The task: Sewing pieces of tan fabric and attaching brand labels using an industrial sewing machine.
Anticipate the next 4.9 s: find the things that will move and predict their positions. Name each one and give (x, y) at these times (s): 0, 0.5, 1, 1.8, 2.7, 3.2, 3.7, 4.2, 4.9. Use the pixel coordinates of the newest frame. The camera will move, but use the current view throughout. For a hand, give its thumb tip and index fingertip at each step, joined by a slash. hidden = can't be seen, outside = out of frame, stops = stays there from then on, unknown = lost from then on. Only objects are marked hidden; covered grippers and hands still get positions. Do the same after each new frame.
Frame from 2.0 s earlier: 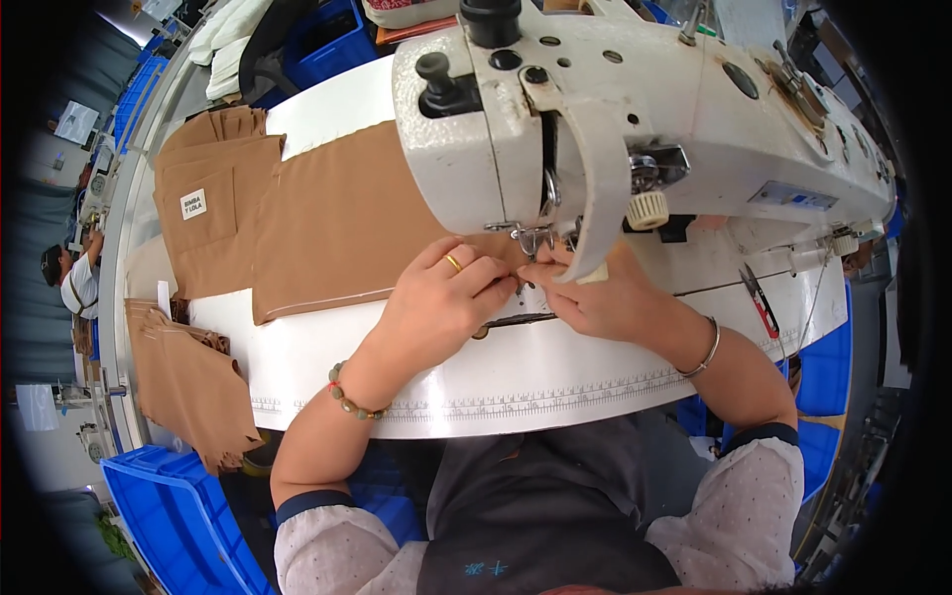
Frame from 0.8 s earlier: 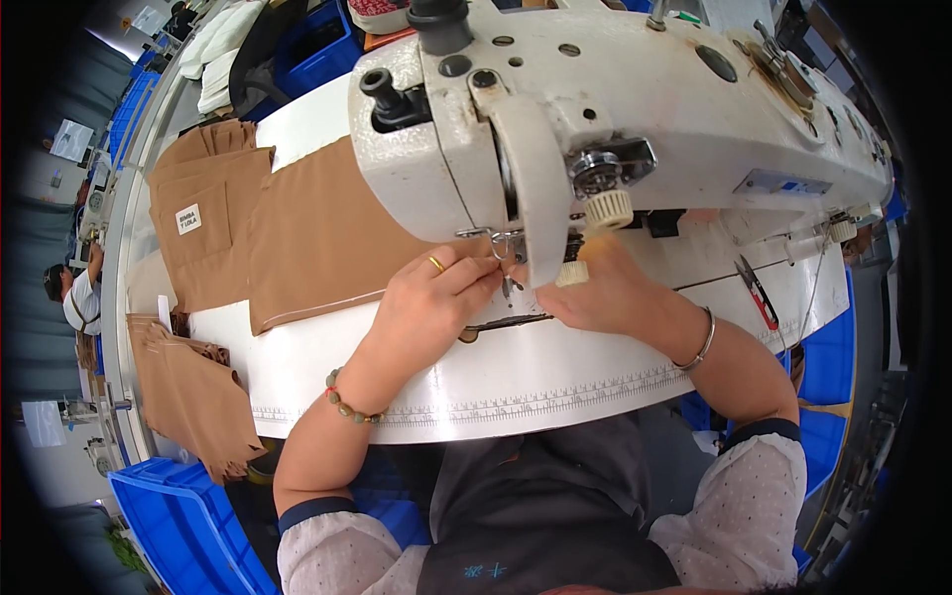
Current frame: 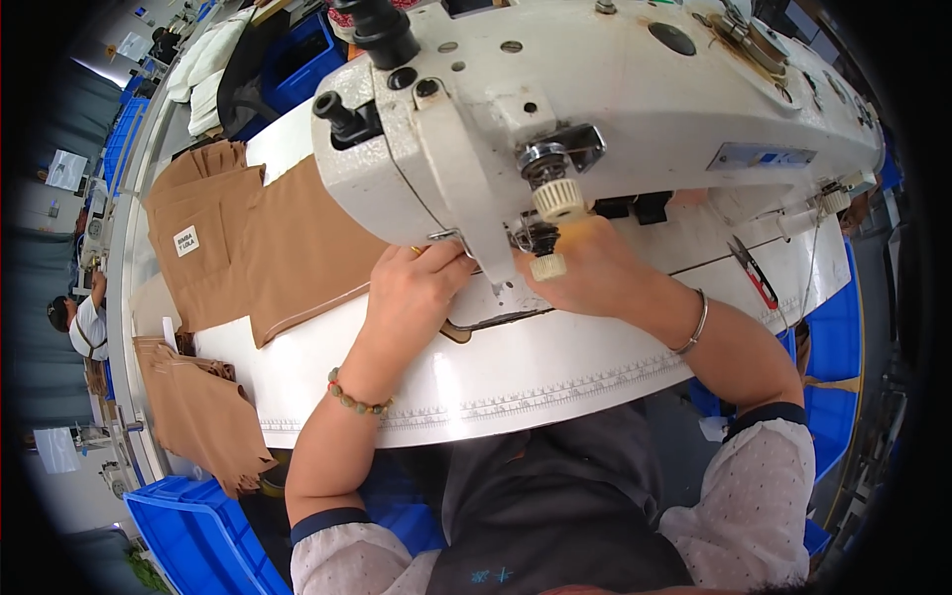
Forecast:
sewn tan fabric bag lining: (324, 245) (321, 240) (315, 234) (366, 405) (449, 445) (446, 466) (310, 481) (407, 327) (404, 319)
left hand: (445, 277)/(476, 255) (450, 261)/(463, 247) (421, 253)/(415, 241) (247, 396)/(228, 401) (412, 414)/(399, 406) (398, 392)/(394, 390) (287, 386)/(282, 377) (475, 258)/(466, 243) (468, 234)/(463, 212)
right hand: (538, 273)/(548, 271) (536, 278)/(550, 274) (526, 273)/(528, 268) (532, 410)/(487, 401) (475, 399)/(482, 390) (507, 441)/(486, 429) (412, 484)/(401, 466) (513, 351)/(517, 340) (516, 338)/(514, 315)

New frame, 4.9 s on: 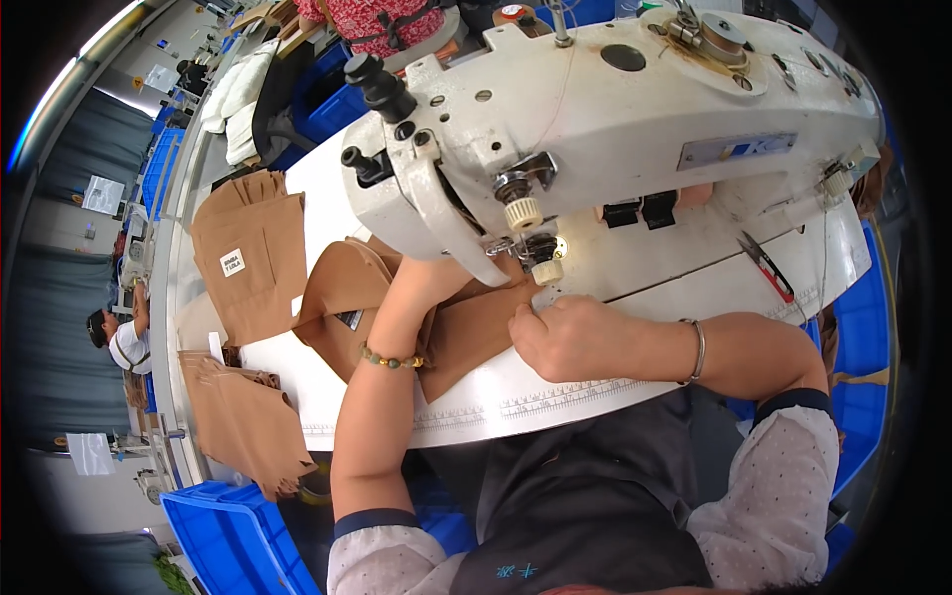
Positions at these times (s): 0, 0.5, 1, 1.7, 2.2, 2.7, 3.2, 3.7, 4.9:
sewn tan fabric bag lining: (439, 327) (382, 309) (388, 286) (396, 305) (374, 289) (369, 275) (363, 271) (361, 271) (353, 295)
left hand: (495, 248)/(489, 228) (472, 276)/(467, 243) (495, 320)/(502, 301) (502, 328)/(516, 287) (487, 285)/(501, 258) (486, 256)/(480, 265) (478, 267)/(476, 268) (477, 256)/(479, 244) (393, 329)/(376, 316)
right hand: (543, 343)/(540, 321) (543, 329)/(535, 313) (536, 329)/(534, 316) (548, 350)/(537, 332) (538, 314)/(540, 303) (539, 306)/(546, 302) (538, 306)/(546, 302) (540, 303)/(543, 298) (551, 290)/(538, 276)

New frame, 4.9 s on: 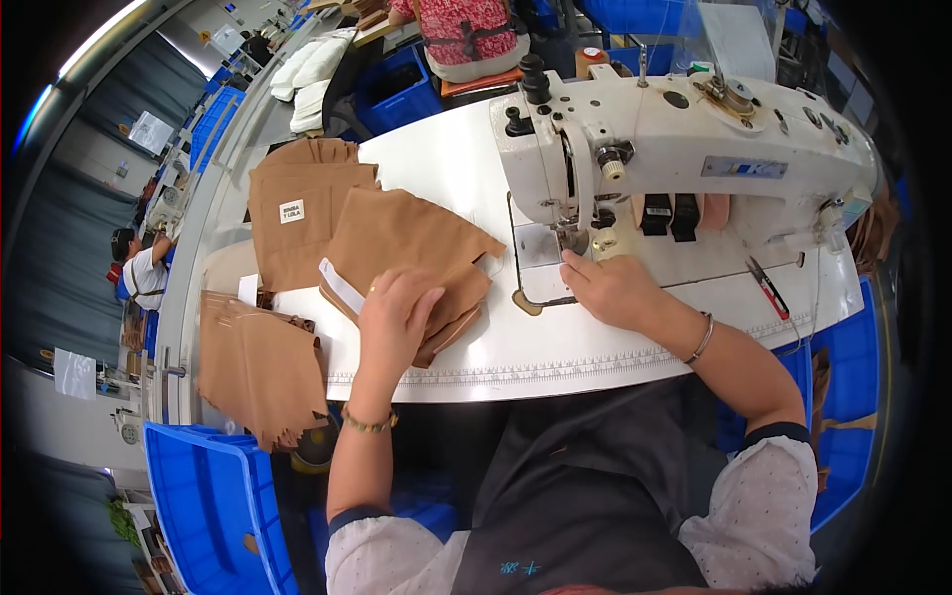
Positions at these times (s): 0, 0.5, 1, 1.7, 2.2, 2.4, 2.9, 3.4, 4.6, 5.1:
sewn tan fabric bag lining: (412, 256) (468, 280) (462, 313) (492, 354) (401, 361) (378, 357) (479, 324) (481, 316) (446, 290) (427, 264)
left hand: (442, 293)/(428, 279) (479, 332)/(475, 321) (472, 341)/(456, 342) (439, 318)/(443, 320) (329, 316)/(332, 315) (403, 254)/(396, 259) (541, 254)/(534, 246) (535, 249)/(536, 226) (542, 301)/(547, 267) (532, 256)/(525, 245)
right hand: (582, 286)/(573, 272) (499, 317)/(503, 305) (474, 335)/(492, 318) (531, 323)/(526, 307) (470, 409)/(447, 390) (500, 369)/(491, 350) (571, 337)/(577, 330) (571, 324)/(577, 315) (574, 323)/(576, 306) (567, 291)/(574, 288)

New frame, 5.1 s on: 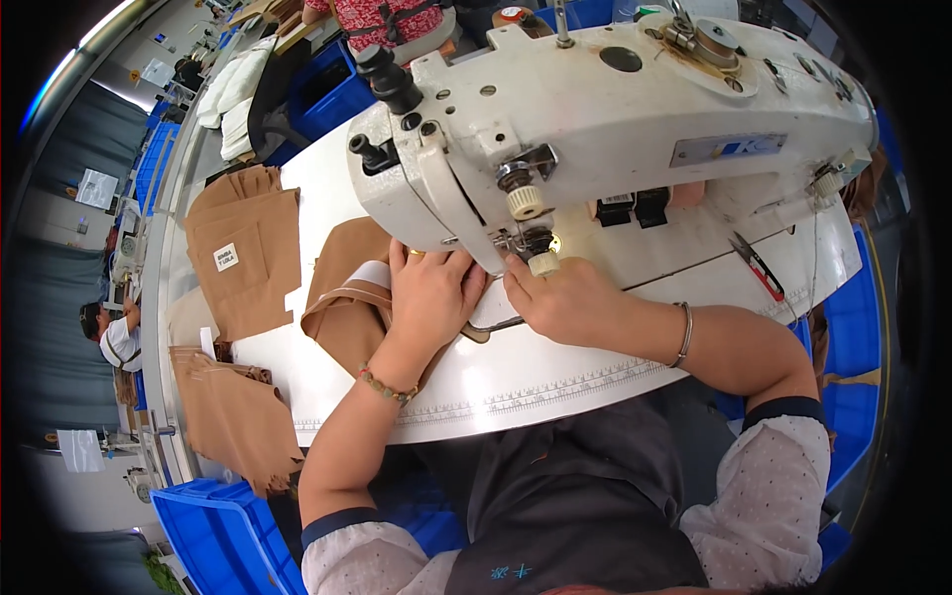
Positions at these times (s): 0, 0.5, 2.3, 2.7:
sewn tan fabric bag lining: (364, 295) (363, 291) (430, 365) (491, 365)
left hand: (481, 264)/(472, 251) (477, 263)/(476, 245) (277, 372)/(287, 366) (356, 347)/(340, 337)
right hand: (526, 298)/(533, 294) (532, 301)/(539, 296) (582, 301)/(573, 302) (640, 340)/(637, 327)

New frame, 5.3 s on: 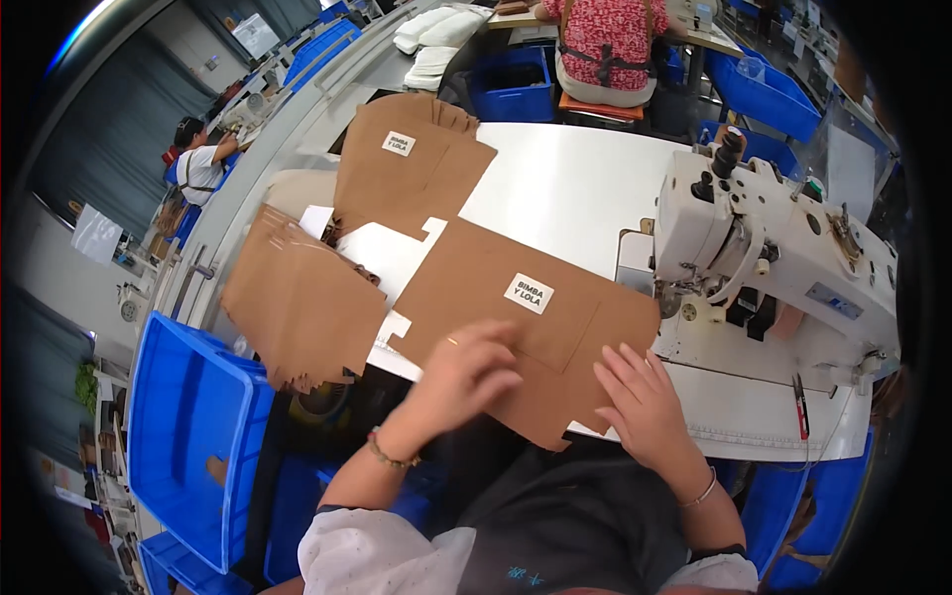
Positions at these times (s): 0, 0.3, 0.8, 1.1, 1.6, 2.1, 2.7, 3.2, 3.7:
tan fabric panel with brand label: (524, 324) (511, 333) (557, 298) (491, 265) stops
tan fabric panel with white stitch line: (302, 302) (289, 300) (486, 369) (504, 359) (480, 357) (478, 350) stops
left hand: (502, 374)/(494, 360) (338, 312)/(333, 316) (530, 383)/(517, 370) (553, 336)/(548, 309) (577, 333)/(558, 313) (622, 311)/(602, 278) (631, 301)/(614, 268) (386, 334)/(364, 337) (379, 361)/(397, 350)
right hand: (606, 418)/(609, 382) (583, 418)/(585, 387) (581, 415)/(578, 388) (587, 417)/(583, 398) (595, 402)/(604, 362) (609, 292)/(612, 257) (662, 350)/(675, 304) (632, 382)/(639, 347) (639, 383)/(630, 354)

